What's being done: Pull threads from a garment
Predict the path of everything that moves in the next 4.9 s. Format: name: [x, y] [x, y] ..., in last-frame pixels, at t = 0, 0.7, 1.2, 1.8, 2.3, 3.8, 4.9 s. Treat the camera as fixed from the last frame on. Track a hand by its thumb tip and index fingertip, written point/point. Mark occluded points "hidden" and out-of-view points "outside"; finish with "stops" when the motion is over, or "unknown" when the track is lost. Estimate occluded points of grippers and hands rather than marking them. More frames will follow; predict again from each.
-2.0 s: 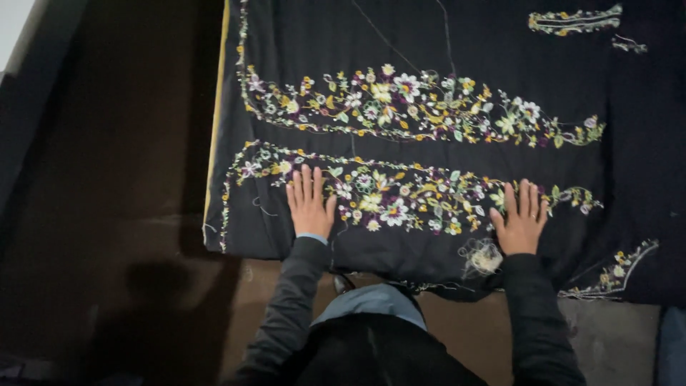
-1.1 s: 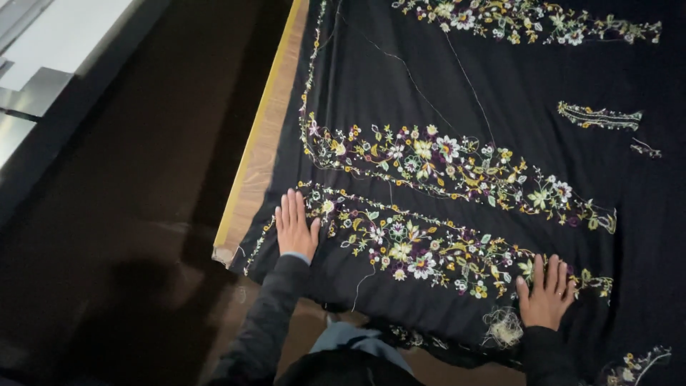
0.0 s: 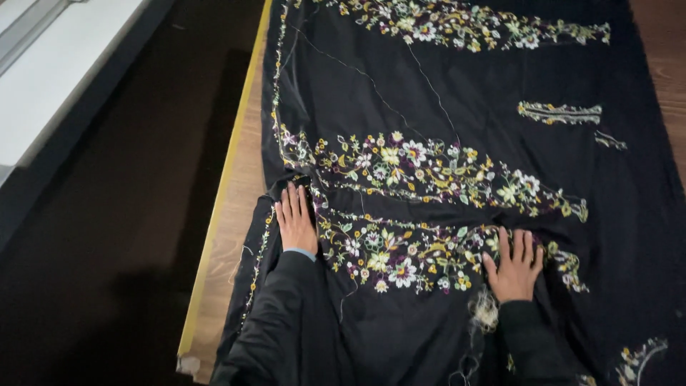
black floral embroidered fabric: [439, 172] [446, 183] [442, 201] [441, 201] [437, 183] [445, 170] [440, 162]
left hand: [310, 215]/[300, 186] [318, 221]/[297, 193] [313, 234]/[288, 211] [299, 257]/[267, 234] [282, 248]/[251, 223] [314, 224]/[284, 202] [374, 224]/[375, 190]
right hand: [482, 256]/[503, 229] [489, 257]/[507, 231] [492, 265]/[512, 240] [498, 273]/[517, 249] [500, 273]/[520, 249] [489, 239]/[512, 218] [420, 218]/[428, 199]

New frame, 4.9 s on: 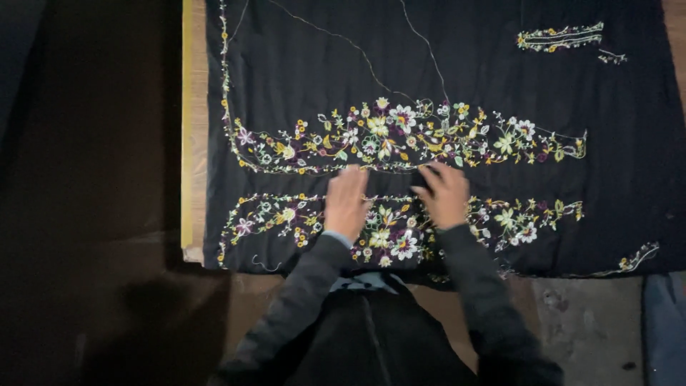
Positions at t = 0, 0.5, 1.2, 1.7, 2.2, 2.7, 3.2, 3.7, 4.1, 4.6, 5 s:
left hand: [368, 200]/[364, 168] [402, 178]/[395, 145] [385, 176]/[381, 138] [381, 172]/[378, 138] [382, 173]/[376, 137] [381, 171]/[378, 137] [365, 162]/[356, 135] [352, 160]/[352, 138] [355, 161]/[356, 139] [349, 165]/[351, 141] [344, 169]/[347, 142]
right hand: [414, 188]/[420, 168] [411, 164]/[411, 157] [395, 178]/[396, 163] [405, 173]/[398, 176] [461, 173]/[458, 183] [408, 166]/[408, 163] [386, 171]/[387, 166] [369, 166]/[369, 161] [365, 170]/[379, 172] [386, 166]/[391, 177] [433, 169]/[438, 179]

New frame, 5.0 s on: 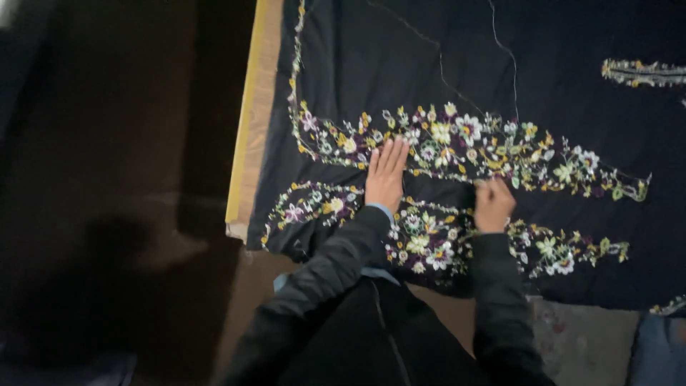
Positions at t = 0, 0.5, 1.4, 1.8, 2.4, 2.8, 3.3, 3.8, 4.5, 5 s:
left hand: [395, 168]/[407, 142] [377, 152]/[387, 128] [370, 145]/[376, 122] [369, 151]/[379, 125] [370, 151]/[380, 126] [368, 148]/[382, 123] [362, 151]/[362, 125] [361, 147]/[368, 123] [337, 146]/[339, 128] [342, 147]/[349, 125]
right hand: [483, 182]/[487, 193] [409, 165]/[411, 163] [462, 161]/[463, 160] [412, 169]/[427, 161] [415, 163]/[408, 166] [436, 197]/[431, 197] [384, 158]/[382, 155] [407, 161]/[408, 168] [360, 156]/[363, 156] [352, 158]/[361, 163]

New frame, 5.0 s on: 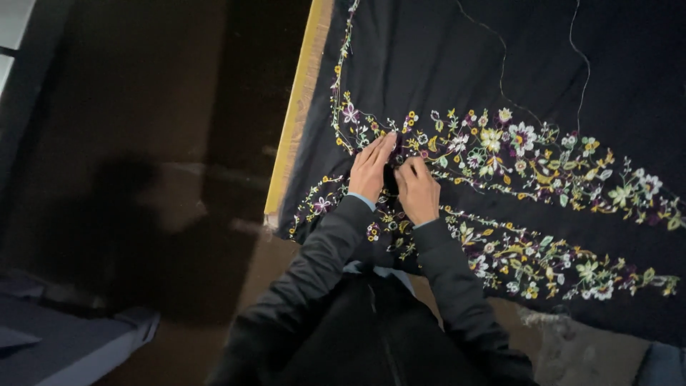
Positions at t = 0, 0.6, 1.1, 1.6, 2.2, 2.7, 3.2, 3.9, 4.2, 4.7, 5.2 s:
left hand: [381, 155]/[393, 134] [380, 149]/[393, 127] [370, 155]/[379, 132] [370, 157]/[377, 139] [353, 159]/[358, 138] [349, 157]/[359, 135] [341, 160]/[354, 126] [342, 157]/[345, 128] [336, 154]/[328, 133] [324, 151]/[329, 125] [324, 145]/[317, 121]
right hand: [393, 168]/[400, 174] [414, 165]/[416, 169] [400, 172]/[408, 167] [403, 167]/[400, 171] [373, 171]/[378, 156] [370, 168]/[366, 155] [416, 186]/[408, 195] [369, 171]/[369, 150] [361, 168]/[364, 165] [366, 164]/[359, 164] [350, 152]/[356, 139]

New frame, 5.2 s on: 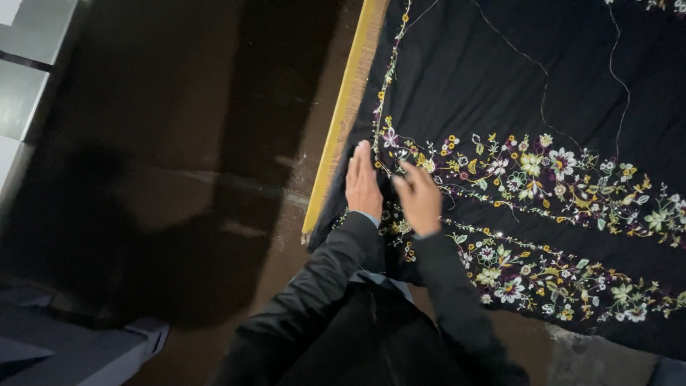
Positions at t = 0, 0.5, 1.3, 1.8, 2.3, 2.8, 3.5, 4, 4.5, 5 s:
left hand: [369, 169]/[364, 146] [365, 172]/[362, 150] [368, 165]/[372, 139] [355, 169]/[349, 148] [362, 166]/[368, 141] [371, 138]/[369, 114] [392, 144]/[408, 121] [387, 142]/[401, 115] [399, 148]/[411, 116] [384, 148]/[396, 118]
right hand: [395, 177]/[401, 164] [386, 164]/[386, 167] [416, 215]/[406, 221] [371, 166]/[382, 155] [380, 152]/[377, 146] [394, 183]/[385, 189] [424, 156]/[425, 161] [419, 156]/[426, 160] [476, 186]/[475, 187] [461, 168]/[467, 152]

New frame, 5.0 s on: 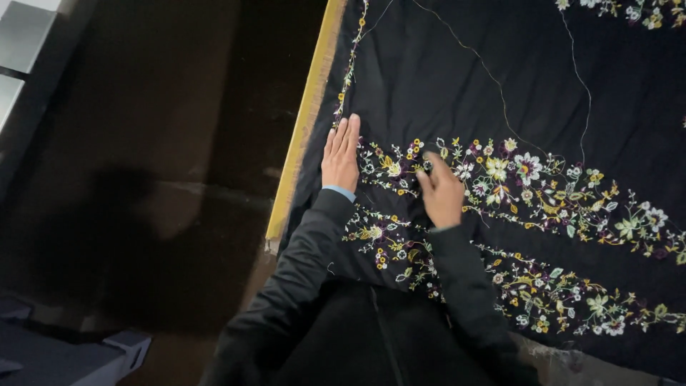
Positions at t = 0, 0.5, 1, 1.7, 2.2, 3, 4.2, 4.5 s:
left hand: [348, 149]/[356, 118] [378, 153]/[399, 130] [367, 153]/[383, 125] [369, 147]/[378, 126] [376, 143]/[378, 119] [377, 146]/[379, 123] [356, 150]/[365, 131] [330, 162]/[332, 148]
right hand: [421, 168]/[428, 153] [432, 172]/[431, 174] [439, 179]/[440, 177] [375, 180]/[380, 177] [381, 181]/[377, 174] [402, 182]/[409, 168] [394, 191]/[398, 188] [354, 157]/[355, 149]

